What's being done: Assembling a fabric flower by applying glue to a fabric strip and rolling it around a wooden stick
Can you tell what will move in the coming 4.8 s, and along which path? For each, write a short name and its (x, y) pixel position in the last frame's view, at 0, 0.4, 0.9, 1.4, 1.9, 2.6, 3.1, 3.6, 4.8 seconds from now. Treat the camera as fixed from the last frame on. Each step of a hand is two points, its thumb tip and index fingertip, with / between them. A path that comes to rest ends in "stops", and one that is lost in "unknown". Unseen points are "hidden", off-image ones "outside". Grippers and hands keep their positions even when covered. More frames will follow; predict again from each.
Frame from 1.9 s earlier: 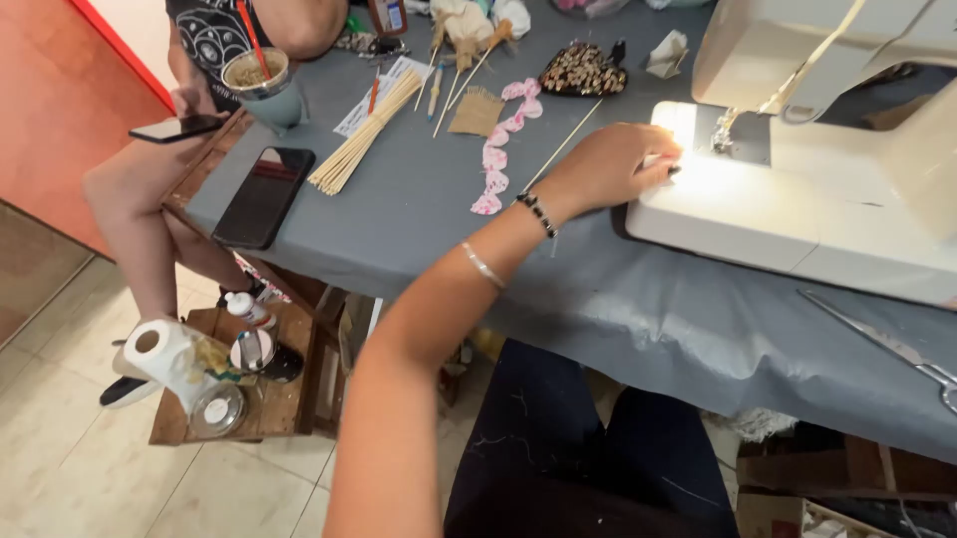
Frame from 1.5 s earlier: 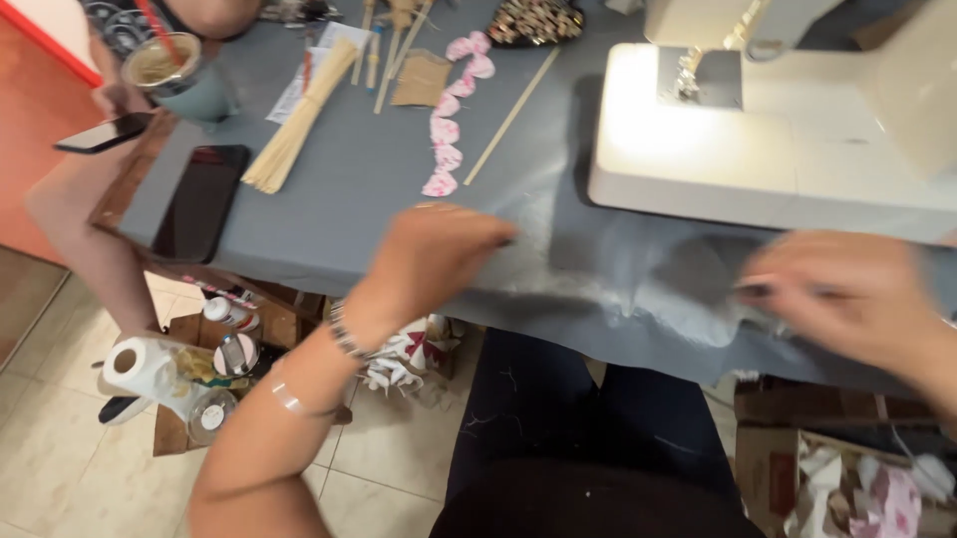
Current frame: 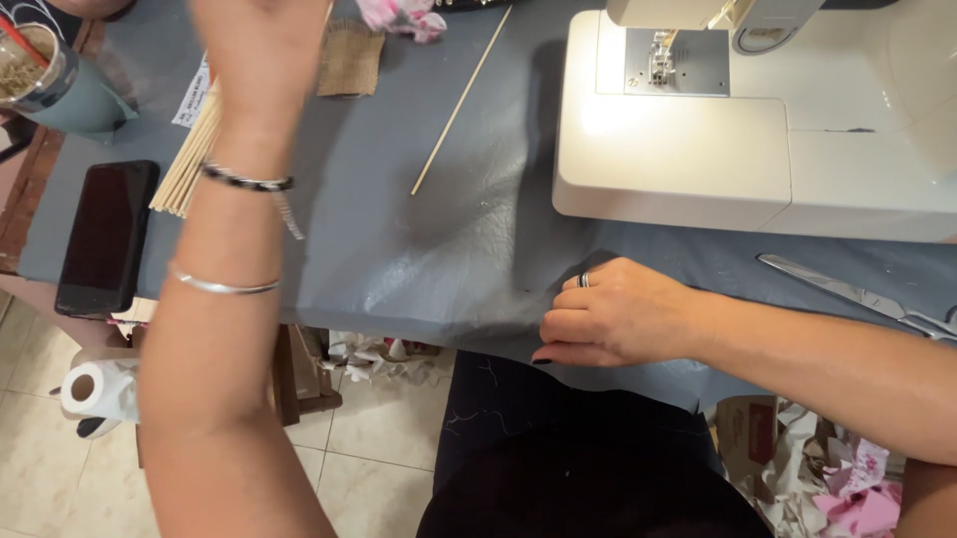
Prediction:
pink floral scalloped fabric strip: (401, 16) (519, 164) (552, 233) (597, 282) (583, 285) (583, 285) (591, 282) (583, 288) (648, 268)
thin wooden stick: (461, 100) (461, 100) (461, 100) (461, 100) (465, 97) (418, 141) (768, 380) (690, 341) (797, 366)
left hand: outside/(341, 37) (484, 102)/(487, 112) (452, 301)/(457, 275) (450, 289)/(460, 286) (438, 159)/(458, 113) (398, 171)/(421, 148) (498, 300)/(517, 272) (479, 272)/(478, 277) (537, 319)/(547, 310)
right hand: (538, 353)/(566, 333) (556, 397)/(571, 346) (633, 277)/(640, 258) (721, 282)/(726, 282) (746, 280)/(739, 279) (759, 283)/(753, 280) (724, 368)/(684, 340) (636, 313)/(626, 289) (734, 352)/(744, 295)

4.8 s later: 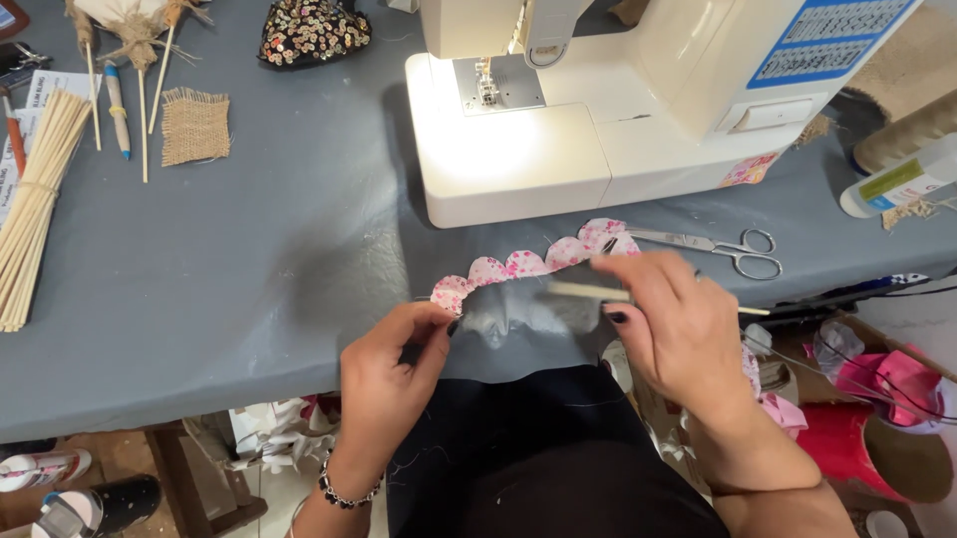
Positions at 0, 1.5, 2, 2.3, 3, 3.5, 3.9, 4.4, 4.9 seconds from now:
thin wooden stick: (643, 299) (520, 352) (525, 348) (548, 298) (536, 305) (539, 309) (537, 309) (537, 305) (540, 340)
left hand: (442, 334)/(448, 323) (443, 337)/(440, 319) (445, 336)/(444, 318) (447, 335)/(446, 318) (453, 75)/outside (456, 74)/outside (471, 64)/outside (450, 127)/(408, 64) (436, 308)/(430, 307)
right hand: (605, 308)/(599, 261) (543, 364)/(520, 345) (548, 364)/(527, 341) (562, 325)/(551, 299) (557, 327)/(548, 306) (557, 329)/(545, 306) (561, 331)/(544, 305) (558, 328)/(553, 309) (524, 325)/(511, 293)

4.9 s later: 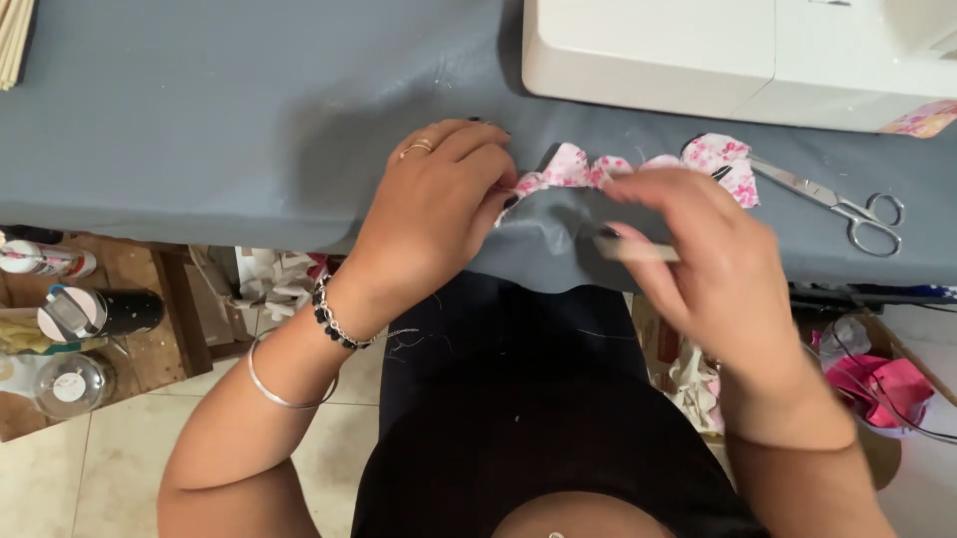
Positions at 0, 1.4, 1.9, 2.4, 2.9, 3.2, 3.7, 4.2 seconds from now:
pink floral scalloped fabric strip: (613, 172) (590, 183) (579, 171) (579, 171) (588, 186) (548, 175) (551, 187) (536, 182)
thin wooden stick: (646, 251) (523, 273) (661, 213) (432, 92) hidden hidden hidden outside
translucent glue bottle with green label: outside outside outside outside (902, 198) (762, 216) (794, 257) (855, 313)
left hand: (507, 186)/(501, 182) (460, 262)/(466, 207) (430, 156)/(441, 88) (346, 91)/(379, 58) (470, 169)/(502, 155) (412, 184)/(454, 171) (380, 188)/(432, 176) (559, 282)/(596, 258)
right hand: (619, 230)/(611, 188) (540, 286)/(528, 268) (706, 228)/(671, 200) outside outside (716, 231)/(735, 187) (778, 236)/(789, 221) (862, 276)/(873, 276)

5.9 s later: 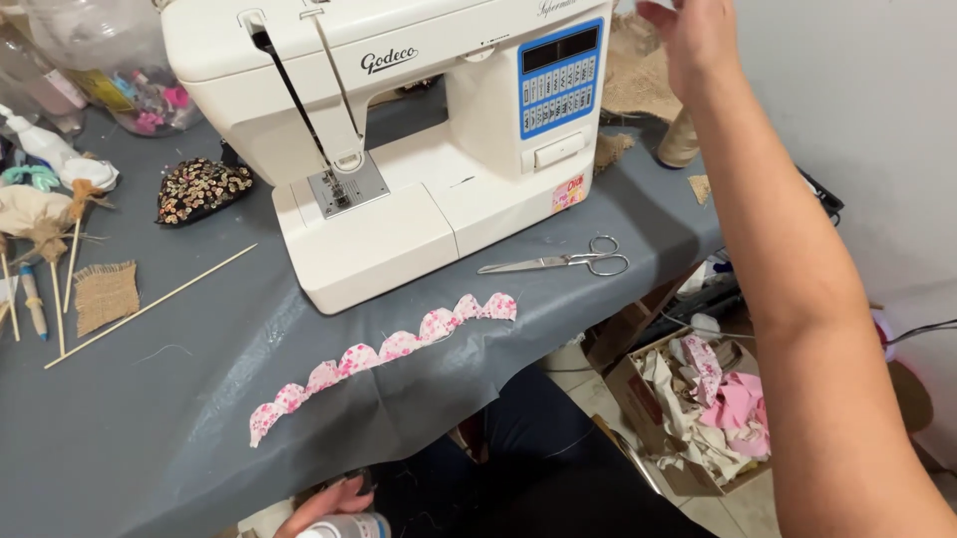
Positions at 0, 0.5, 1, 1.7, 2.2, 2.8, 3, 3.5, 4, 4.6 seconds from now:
translucent glue bottle with green label: (341, 528) outside (347, 531) (549, 378) (267, 319) (219, 369) (252, 346) (357, 327) (287, 338) (246, 364)
left hand: (330, 537)/(347, 484) outside/(318, 499) outside/(355, 486) (348, 456)/(352, 412) (204, 461)/(218, 461) (225, 478)/(227, 466) (229, 477)/(226, 471) (206, 486)/(222, 473) (268, 472)/(245, 460) (246, 475)/(243, 469)

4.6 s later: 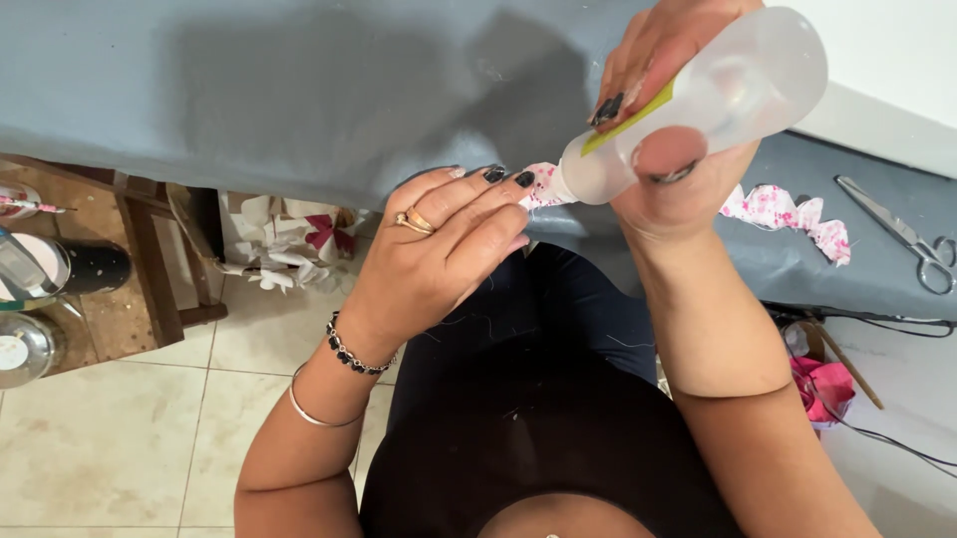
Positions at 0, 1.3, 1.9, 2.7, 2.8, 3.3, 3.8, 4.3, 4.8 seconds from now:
pink floral scalloped fabric strip: (740, 203) (740, 203) (656, 179) (630, 222) stops
translucent glue bottle with green label: (695, 108) (914, 129) (654, 263) (726, 107) (714, 106) (694, 107) (721, 93) (725, 86) (713, 105)
left hand: (526, 228)/(520, 216) (534, 210)/(544, 202) (530, 208)/(558, 198) (528, 229)/(522, 184) (529, 227)/(521, 183) (525, 222)/(521, 181) (517, 217)/(517, 191) (519, 216)/(516, 199) (516, 219)/(516, 207)
right hand: (664, 157)/(643, 85) outside (642, 297)/(600, 192) (698, 175)/(665, 63) (682, 170)/(654, 70) (625, 135)/(641, 79) (772, 40)/(704, 25) (762, 33)/(710, 17) (725, 93)/(680, 50)

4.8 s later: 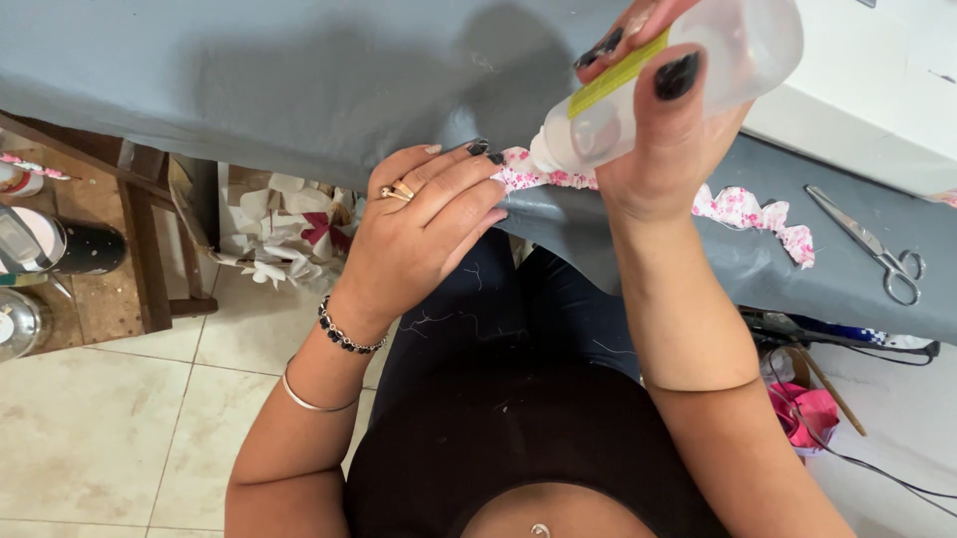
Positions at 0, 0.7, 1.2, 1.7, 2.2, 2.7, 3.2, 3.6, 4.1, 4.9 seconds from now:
translucent glue bottle with green label: (665, 82) (663, 82) (650, 94) (632, 97) (704, 83) (707, 80) (655, 93) (637, 98) (627, 100) (672, 87)
right hand: (669, 62)/(641, 38) (663, 91)/(637, 40) (625, 136)/(623, 54) (577, 138)/(614, 50) (748, 107)/(670, 39) (745, 94)/(682, 31) (625, 122)/(626, 44) (573, 149)/(602, 63) (551, 146)/(592, 68) (571, 123)/(629, 54)

